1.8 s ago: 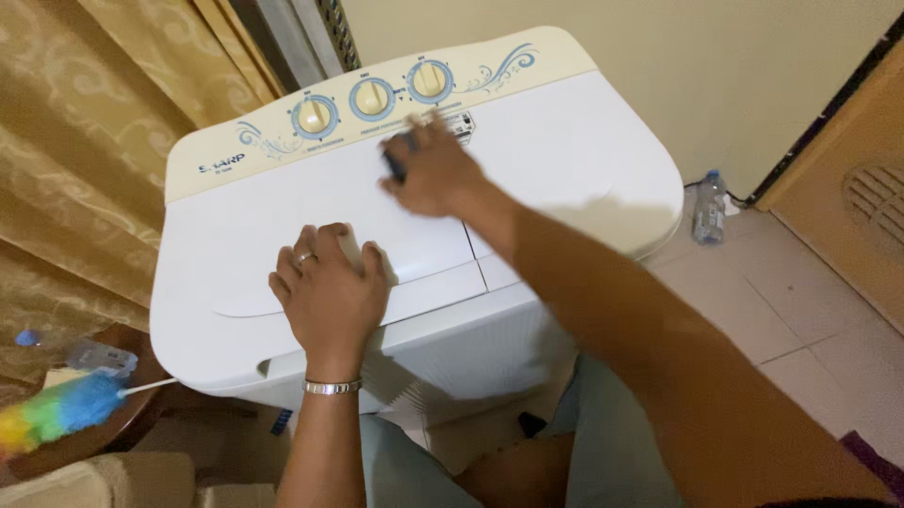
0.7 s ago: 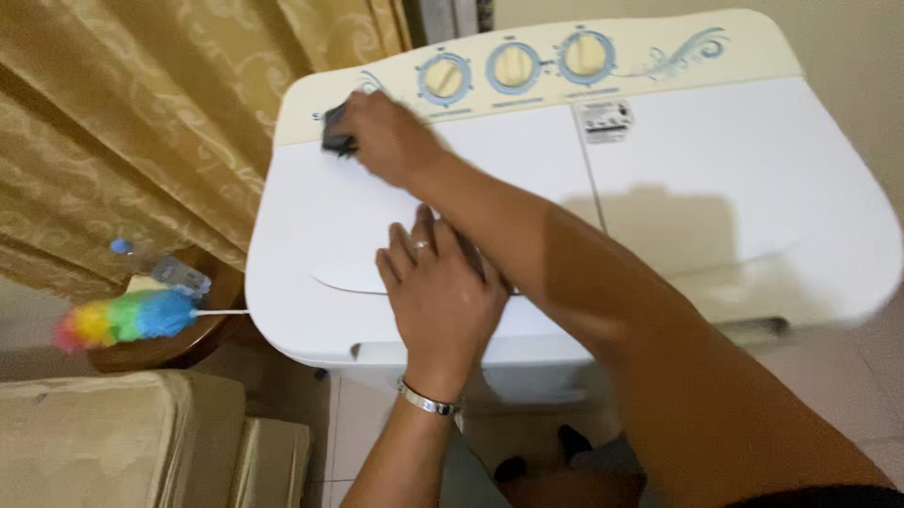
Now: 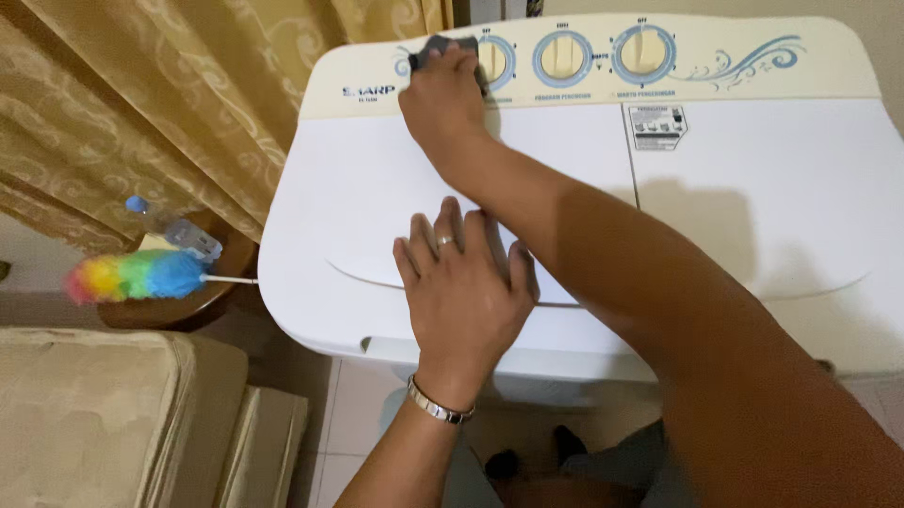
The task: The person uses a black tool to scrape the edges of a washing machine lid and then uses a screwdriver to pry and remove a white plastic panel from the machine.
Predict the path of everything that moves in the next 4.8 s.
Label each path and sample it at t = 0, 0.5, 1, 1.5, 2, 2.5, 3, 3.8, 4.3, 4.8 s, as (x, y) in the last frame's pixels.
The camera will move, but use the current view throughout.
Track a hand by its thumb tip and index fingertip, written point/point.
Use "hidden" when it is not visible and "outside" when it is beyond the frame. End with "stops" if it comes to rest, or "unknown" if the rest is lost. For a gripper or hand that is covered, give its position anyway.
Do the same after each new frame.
dark grey cloth: (444, 52) (475, 69) (511, 89) outside (603, 69) (674, 16) (802, 25) (797, 91) (552, 96) (542, 70)
left hand: (517, 248)/(476, 210) (517, 250)/(480, 215) (523, 257)/(483, 216) (515, 90)/(478, 50) (496, 104)/(481, 73) (505, 109)/(487, 77) (507, 110)/(484, 75) (513, 116)/(489, 80) (469, 112)/(473, 75) (374, 44)/(336, 25)
right hand: (432, 100)/(435, 83) (497, 32)/(498, 28) (540, 104)/(532, 90) (587, 14)/outside (629, 92)/(624, 74) (687, 45)/(690, 0) (799, 66)/(833, 43) (826, 115)/(804, 92) (589, 123)/(576, 110) (372, 124)/(371, 105)

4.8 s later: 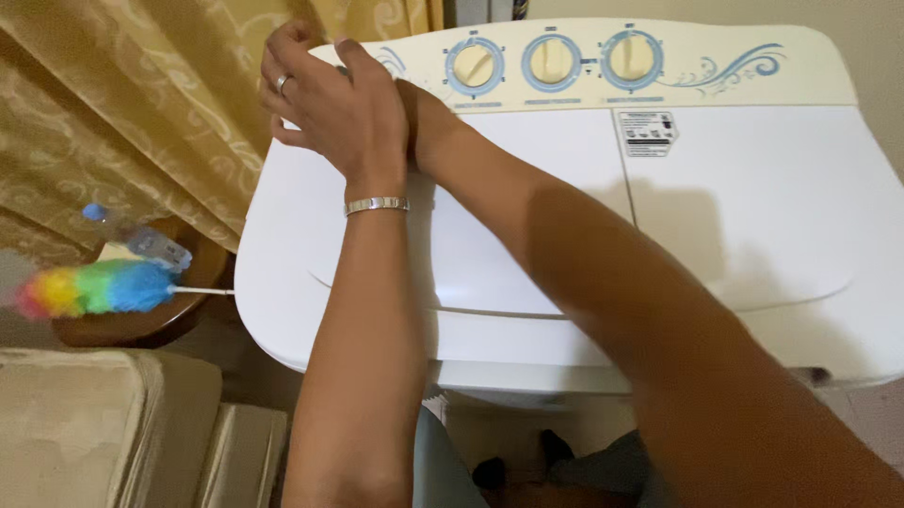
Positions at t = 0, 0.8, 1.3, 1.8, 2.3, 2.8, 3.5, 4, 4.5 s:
dark grey cloth: (520, 75) (503, 34) (491, 45) (413, 32) (413, 93) (322, 43) (449, 111) (486, 30) (504, 90)
left hand: (345, 47)/(303, 27) (475, 120)/(462, 47) (466, 124)/(460, 60) (455, 133)/(461, 57) (348, 39)/(354, 45) (276, 64)/(239, 46) (338, 61)/(311, 43) (488, 98)/(468, 52) (463, 127)/(470, 63)
right hand: (346, 131)/(344, 110) (524, 42)/(523, 37) (516, 65)/(514, 44) (460, 52)/(473, 46) (441, 104)/(402, 106) (319, 70)/(309, 45) (484, 130)/(446, 100) (505, 41)/(499, 30) (531, 115)/(523, 100)

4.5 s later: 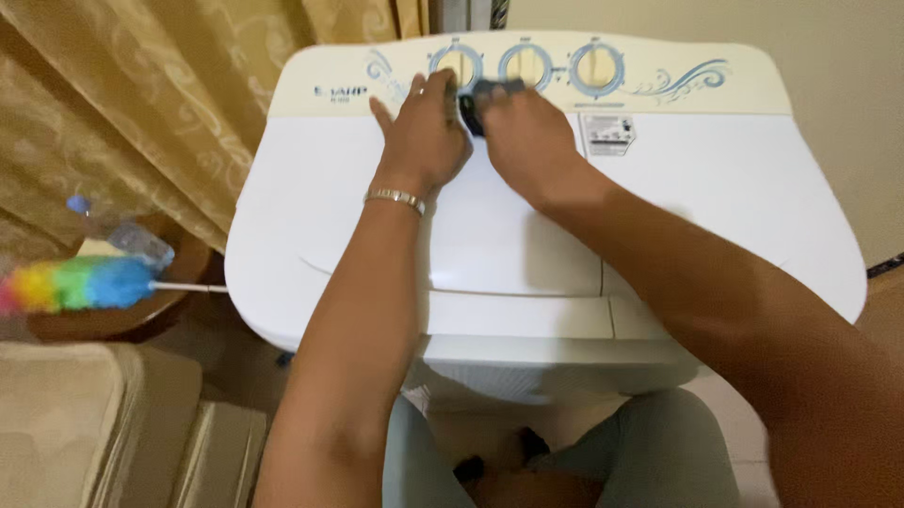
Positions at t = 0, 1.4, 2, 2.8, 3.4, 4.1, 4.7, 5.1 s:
dark grey cloth: (482, 102) (693, 187) (725, 233) (714, 210) (711, 211) (710, 212) (715, 224) (668, 371)
white plastic washer lid: (445, 226) (445, 226) (437, 224) (305, 130) (355, 198) (379, 201) (398, 212) (434, 266)
left hand: (444, 133)/(450, 76) (564, 346)/(542, 298) (544, 346)/(530, 296) (14, 289)/(76, 174) (181, 291)/(220, 233) (228, 289)/(271, 259) (278, 311)/(291, 360) (602, 444)/(581, 434)
right hand: (506, 123)/(499, 111) (682, 227)/(689, 180) (709, 244)/(749, 204) (699, 225)/(732, 198) (697, 222)/(730, 196) (698, 223)/(730, 196) (704, 240)/(735, 198) (686, 384)/(703, 334)

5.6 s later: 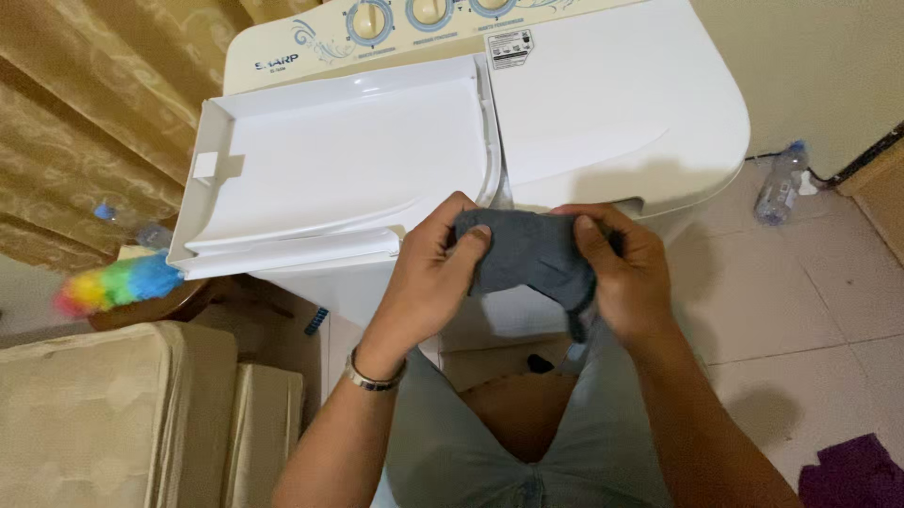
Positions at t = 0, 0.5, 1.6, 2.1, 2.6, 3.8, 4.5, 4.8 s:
dark grey cloth: (528, 257) (529, 280) (519, 275) (537, 334) (511, 303) (578, 376) (665, 302) (657, 386)
white plastic washer lid: (343, 167) (343, 167) (343, 167) (343, 167) (343, 167) (329, 201) (441, 296) (492, 384)
left hand: (487, 226)/(488, 238) (496, 217)/(501, 232) (506, 244)/(525, 256) (522, 286)/(520, 275) (506, 273)/(507, 254) (373, 305)/(373, 285) (478, 383)/(429, 326) (452, 261)/(427, 233)
right hand: (577, 218)/(552, 218) (508, 332)/(532, 254) (514, 296)/(523, 272) (532, 307)/(539, 280) (520, 317)/(532, 284) (546, 322)/(555, 328) (629, 246)/(640, 270) (616, 326)/(634, 339)

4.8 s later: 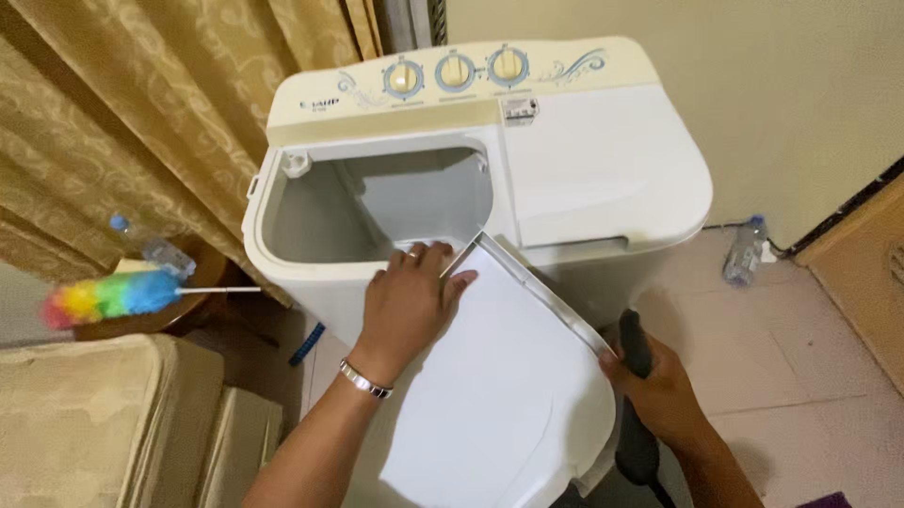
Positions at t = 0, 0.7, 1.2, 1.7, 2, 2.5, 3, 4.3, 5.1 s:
dark grey cloth: (636, 402) (555, 239) (560, 251) (552, 239) (606, 291) (527, 210) (548, 226) (595, 282) (562, 273)
white plastic washer lid: (494, 388) (466, 360) (461, 362) (468, 360) (487, 365) (492, 370) (496, 368) (495, 376) (501, 378)
left hand: (470, 275)/(449, 252) (484, 223)/(472, 229) (498, 233)/(485, 230) (499, 230)/(493, 226) (492, 234)/(486, 233) (489, 240)/(488, 235) (490, 237)/(490, 234) (493, 238)/(491, 237) (493, 239)/(486, 240)
right hand: (601, 348)/(615, 361) (549, 245)/(565, 240) (554, 255)/(576, 256) (555, 256)/(562, 232) (533, 221)/(541, 209) (529, 224)/(532, 207) (552, 231)/(553, 230) (563, 245)/(563, 240) (521, 224)/(525, 204)

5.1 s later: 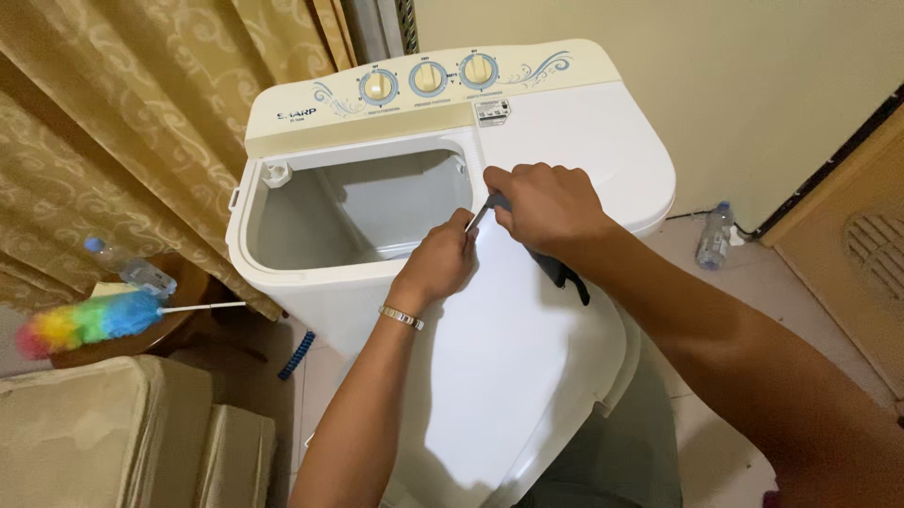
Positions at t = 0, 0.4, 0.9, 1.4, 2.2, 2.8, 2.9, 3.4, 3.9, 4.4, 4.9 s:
dark grey cloth: (544, 257) (567, 270) (552, 264) (546, 259) (596, 276) (588, 266) (561, 254) (613, 260) (589, 251) (580, 251) (590, 262)
white plastic washer lid: (494, 360) (499, 358) (495, 358) (495, 357) (500, 345) (497, 345) (499, 349) (496, 345) stops
left hand: (476, 230)/(470, 231) (478, 229)/(474, 230) (473, 224)/(470, 225) (476, 230)/(471, 226) (498, 243)/(477, 225) (498, 244)/(478, 222) (498, 245)/(476, 224) (498, 241)/(474, 219) (494, 239)/(472, 223) (498, 240)/(475, 216) (498, 246)/(477, 224)
right hand: (502, 213)/(504, 193) (524, 230)/(517, 215) (502, 212)/(497, 200) (503, 206)/(503, 190) (540, 231)/(536, 216) (528, 214)/(527, 210) (507, 202)/(504, 192) (575, 222)/(573, 197) (574, 251)/(573, 229) (592, 260)/(577, 240) (596, 269)/(594, 259)

